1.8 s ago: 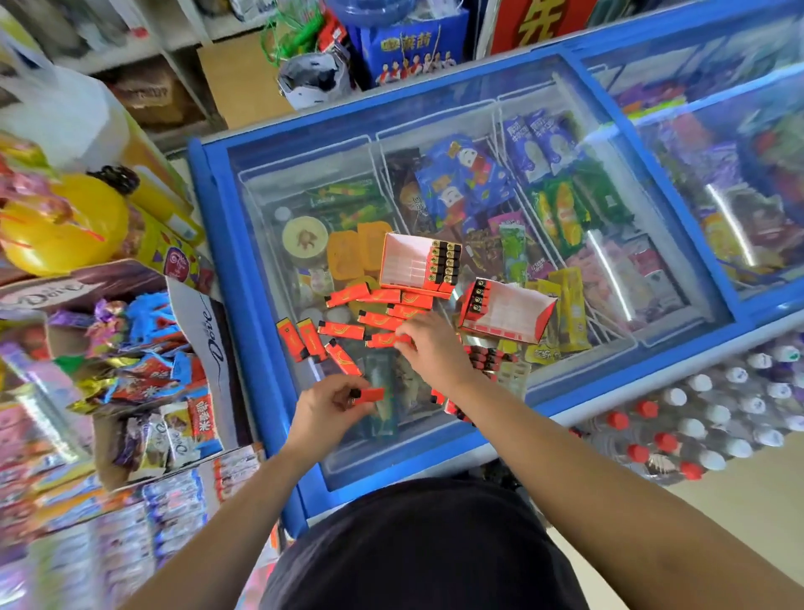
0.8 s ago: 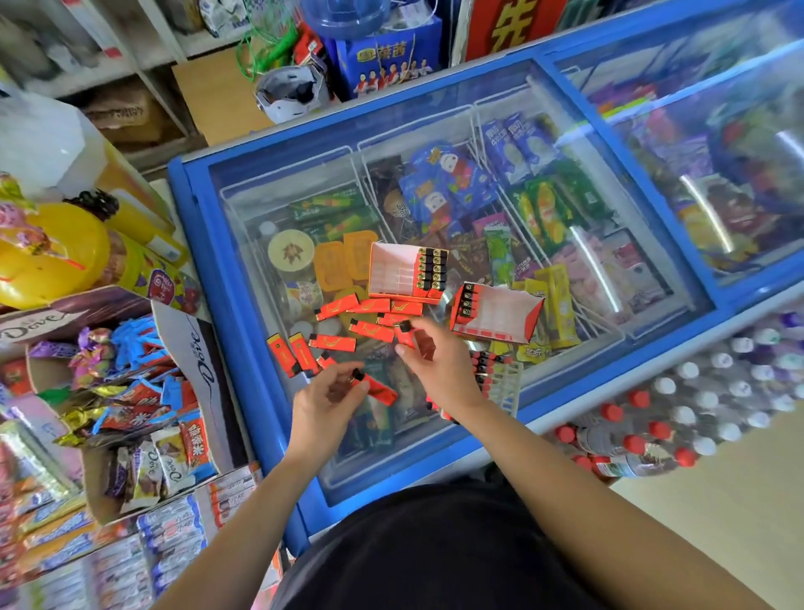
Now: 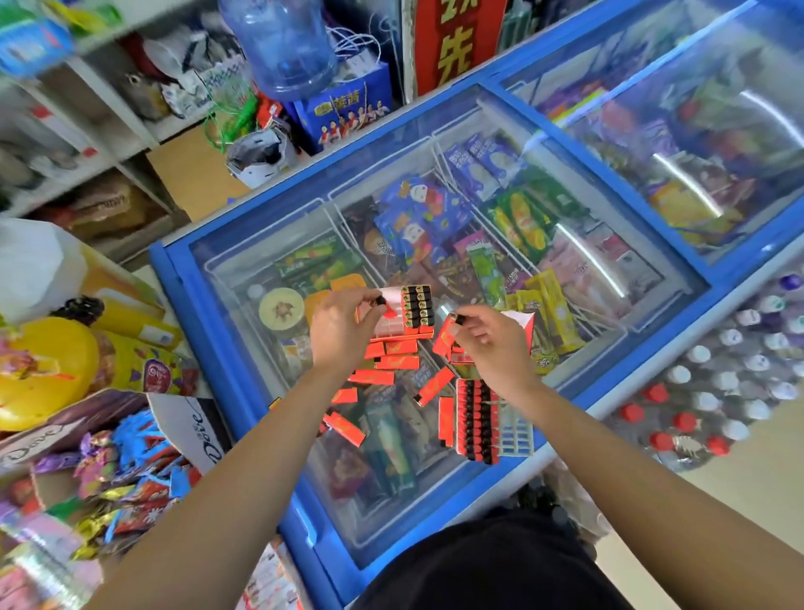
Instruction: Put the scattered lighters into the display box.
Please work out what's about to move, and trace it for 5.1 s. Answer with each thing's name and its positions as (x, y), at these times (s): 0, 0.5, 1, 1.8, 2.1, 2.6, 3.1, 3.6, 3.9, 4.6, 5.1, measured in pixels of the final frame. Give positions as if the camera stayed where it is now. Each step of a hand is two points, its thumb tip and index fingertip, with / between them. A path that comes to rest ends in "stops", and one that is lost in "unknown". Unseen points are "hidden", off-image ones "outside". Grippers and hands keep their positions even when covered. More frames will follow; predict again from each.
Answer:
red lighter with black top: (447, 335) (440, 332) (417, 311) (401, 302) (401, 311) hidden hidden hidden hidden hidden hidden
red lighter with black top: (280, 417) (280, 417) (280, 417) (280, 417) (280, 417) (280, 417) (280, 417) (304, 411) (317, 420) (335, 393) (417, 354)
red lighter with black top: (343, 396) (343, 396) (343, 396) (343, 396) (343, 396) (341, 396) (378, 410) stops
red lighter with black top: (371, 376) (371, 376) (371, 376) (371, 376) (371, 376) (371, 376) (371, 376) (367, 381) (367, 382) (396, 357) (491, 332)
red lighter with black top: (397, 362) (397, 362) (397, 362) (397, 362) (397, 362) (393, 368) (389, 374) (382, 383) (380, 384) (408, 360) (497, 344)
left hand: (380, 307)/(380, 301) (387, 303)/(385, 293) (375, 300)/(379, 290) (354, 318)/(359, 287) (346, 335)/(342, 303) (348, 419)/(331, 380) (356, 432)/(350, 405) (326, 422)/(306, 396) (327, 430)/(316, 425) (345, 391)/(340, 379) (435, 355)/(433, 342)
right hand: (451, 326)/(455, 315) (443, 325)/(448, 314) (423, 303)/(427, 292) (399, 304)/(396, 299) (404, 309)/(395, 292) (390, 396)/(375, 349) (392, 388)/(396, 372) (373, 397)/(374, 379) (371, 397)/(375, 381) (388, 377)/(395, 367) (494, 333)/(495, 339)

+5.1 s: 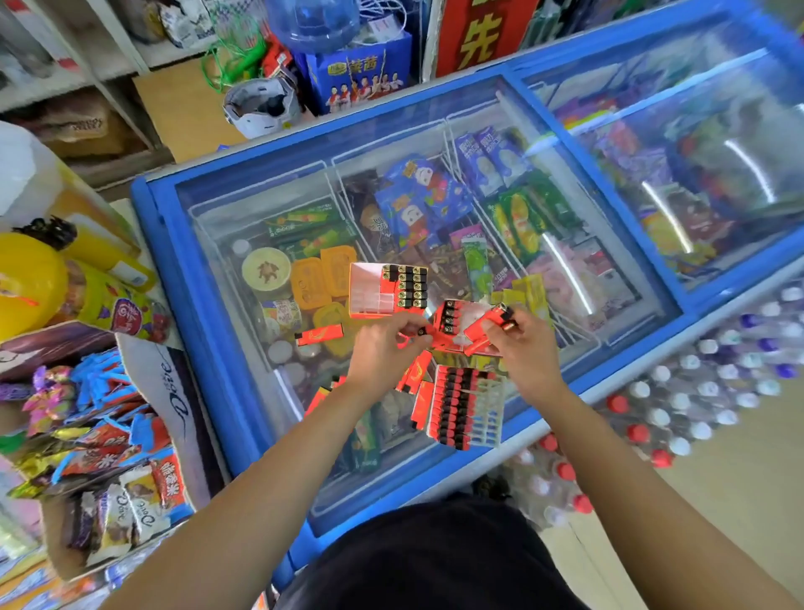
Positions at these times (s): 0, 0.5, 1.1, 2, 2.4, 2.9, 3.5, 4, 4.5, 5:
red lighter with black top: (412, 333) (468, 331) hidden hidden hidden hidden hidden hidden hidden hidden
red lighter with black top: (356, 385) (356, 385) (356, 385) (356, 385) (356, 385) (356, 385) (360, 384) (355, 380) (362, 377) (392, 323)
red lighter with black top: (484, 323) (500, 331) (479, 335) (381, 282) (389, 283) hidden hidden hidden hidden hidden
red lighter with black top: (487, 336) (505, 347) (487, 353) (434, 333) (431, 324) (406, 293) (388, 292) hidden hidden hidden
left hand: (425, 338)/(425, 325) (447, 338)/(453, 328) (468, 330)/(478, 307) (378, 285)/(377, 275) (387, 288)/(384, 276) (347, 312)/(355, 295) (355, 395)/(349, 375) (354, 390)/(349, 381) (357, 387)/(340, 368) (336, 431)/(306, 405)
right hand: (487, 325)/(487, 330) (503, 332)/(502, 333) (482, 337)/(487, 334) (433, 303)/(428, 302) (442, 315)/(434, 290) (416, 291)/(416, 276) (396, 298)/(394, 291) (390, 318)/(386, 296) (354, 390)/(348, 368) (388, 318)/(389, 303)

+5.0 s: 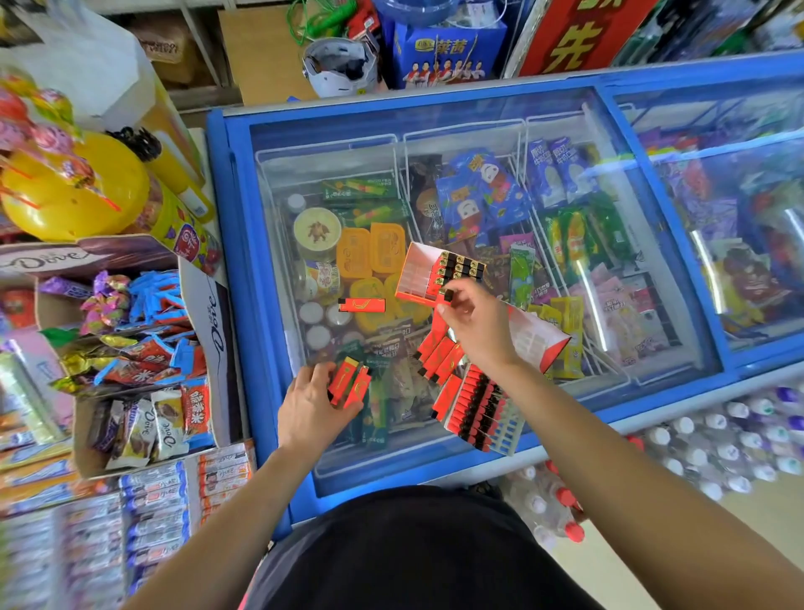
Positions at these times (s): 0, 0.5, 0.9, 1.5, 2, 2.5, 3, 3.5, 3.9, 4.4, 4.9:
red lighter with black top: (342, 380) (346, 380) (350, 380) (351, 372) (380, 362) (407, 358) (473, 334) (526, 315) (518, 318) (511, 317) hidden
red lighter with black top: (357, 387) (354, 390) (355, 387) (355, 380) (391, 363) (460, 341) (548, 357) (579, 380) (577, 380) (575, 379) (569, 369)
red lighter with black top: (442, 311) (440, 285) (447, 291) hidden hidden hidden hidden hidden hidden hidden hidden
left hand: (360, 402)/(335, 370) (353, 406)/(340, 376) (346, 402)/(344, 379) (352, 393)/(351, 371) (387, 375)/(380, 355) (408, 343)/(416, 320) (466, 347)/(470, 325) (526, 322)/(529, 311) (523, 323)/(522, 316) (517, 318)/(514, 314) (567, 366)/(558, 352)
right hand: (439, 305)/(443, 290) (443, 289)/(445, 274) (444, 298)/(446, 292) (409, 337)/(412, 305) (379, 375)/(375, 352) (448, 345)/(459, 305) (534, 361)/(541, 350) (562, 379)/(576, 375) (559, 381)/(568, 371) (558, 380)/(569, 372) (551, 376)/(561, 367)

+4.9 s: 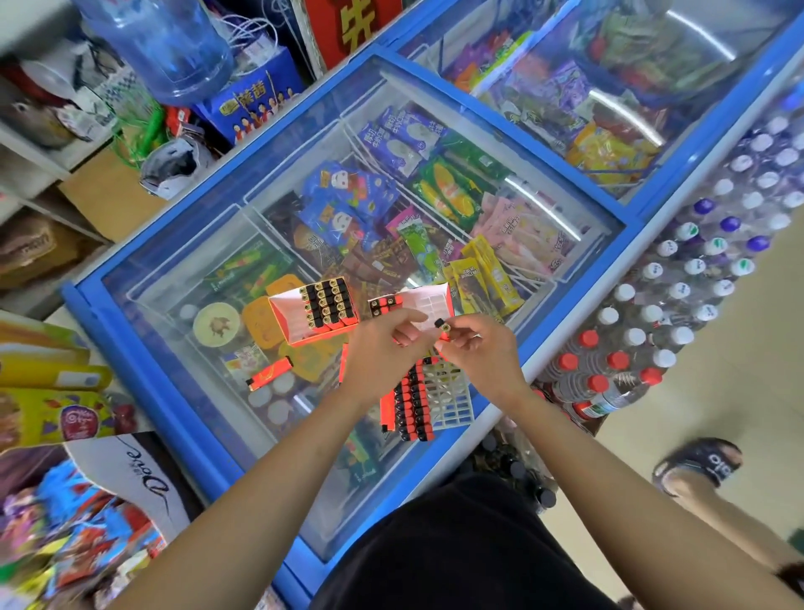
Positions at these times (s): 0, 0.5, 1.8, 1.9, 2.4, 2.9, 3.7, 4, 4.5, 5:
red lighter with black top: (441, 331) (386, 343) (290, 302) (292, 302) hidden hidden hidden hidden hidden hidden
red lighter with black top: (269, 374) (269, 374) (269, 374) (269, 374) (271, 373) (273, 386) (291, 417) (276, 373) (284, 314) (295, 313)
red lighter with black top: (344, 365) (344, 365) (344, 365) (344, 365) (344, 365) (344, 365) (332, 356) (327, 353) (330, 339) (334, 339)
left hand: (435, 331)/(428, 320) (384, 346)/(387, 353) (284, 307)/(284, 298) (284, 308)/(283, 301) (256, 374)/(251, 357) (282, 394)/(267, 386) (289, 420)/(283, 402) (271, 376)/(257, 370) (284, 317)/(281, 305) (291, 314)/(287, 304)
right hand: (438, 342)/(442, 330) (387, 361)/(395, 342) (336, 319)/(327, 277) (336, 319)/(328, 277) (337, 318)/(327, 277) (337, 321)/(329, 280) (349, 385)/(340, 376) (331, 359)/(324, 348) (328, 331)/(327, 319) (333, 327)/(331, 314)

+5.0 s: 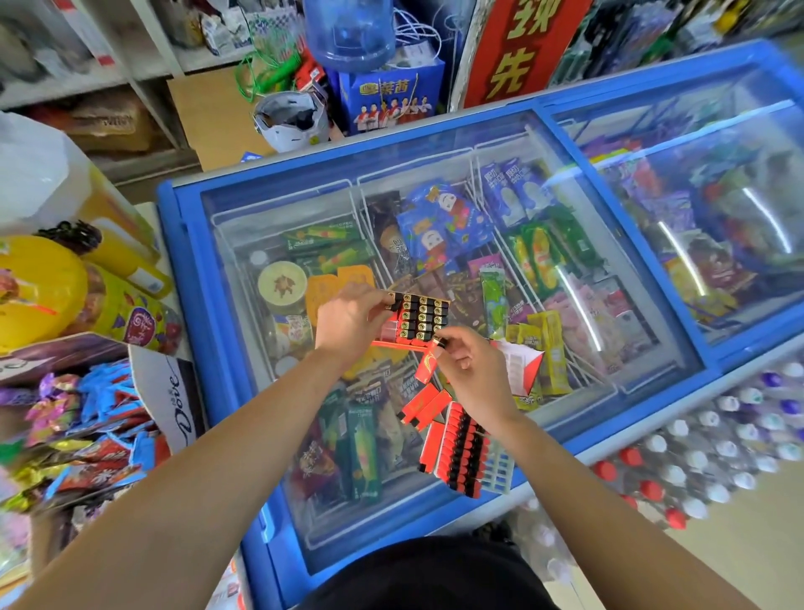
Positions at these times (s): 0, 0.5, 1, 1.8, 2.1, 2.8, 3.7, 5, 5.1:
red lighter with black top: (430, 360) (397, 308) (401, 319) hidden hidden hidden hidden hidden hidden
red lighter with black top: (418, 402) (418, 402) (418, 402) (419, 403) (414, 399) (378, 406) (362, 396) (383, 309) hidden
red lighter with black top: (432, 409) (432, 409) (432, 409) (432, 408) (423, 409) (378, 418) (407, 373) (403, 329) (401, 326)
left hand: (385, 314)/(386, 303) (357, 321)/(372, 288) (360, 326)/(373, 294) (425, 427)/(409, 397) (415, 423)/(408, 395) (362, 429)/(364, 400) (349, 408)/(347, 393) (372, 334)/(380, 310) (362, 341)/(374, 309)
right hand: (436, 349)/(438, 336) (409, 309)/(407, 298) (401, 324)/(400, 318) (425, 370)/(413, 330) (430, 367)/(413, 329) (381, 416)/(384, 397) (407, 386)/(411, 377) (412, 329)/(408, 307) (406, 327)/(404, 307)

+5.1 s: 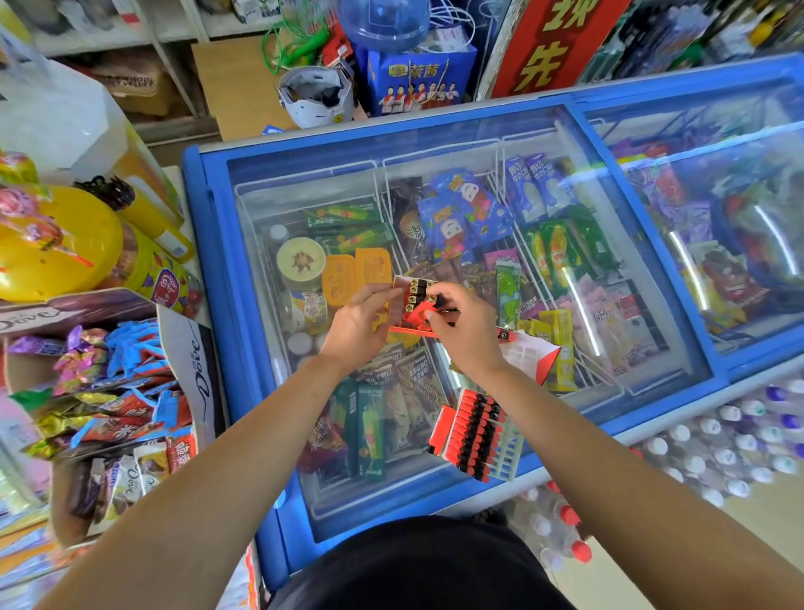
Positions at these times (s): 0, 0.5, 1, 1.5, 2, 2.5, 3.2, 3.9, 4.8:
red lighter with black top: (441, 429) (441, 429) (441, 429) (441, 429) (441, 429) (436, 428) (411, 416) (474, 421) (405, 285)
clear grid tray of red lighters: (485, 438) (485, 438) (485, 438) (485, 438) (485, 438) (488, 439) (468, 439) stops
left hand: (383, 322)/(397, 290) (387, 327)/(396, 299) (388, 342)/(403, 322) (389, 357)/(403, 307) (409, 384)/(411, 357) (436, 454)/(441, 401) (396, 408)/(393, 401) (462, 427)/(465, 401) (395, 290)/(400, 280)
right hand: (430, 310)/(430, 290) (420, 323)/(420, 311) (433, 341)/(423, 308) (436, 344)/(417, 312) (486, 374)/(483, 345) (476, 453)/(491, 399) (466, 426)/(496, 378) (471, 425)/(480, 407) (427, 360)/(433, 314)

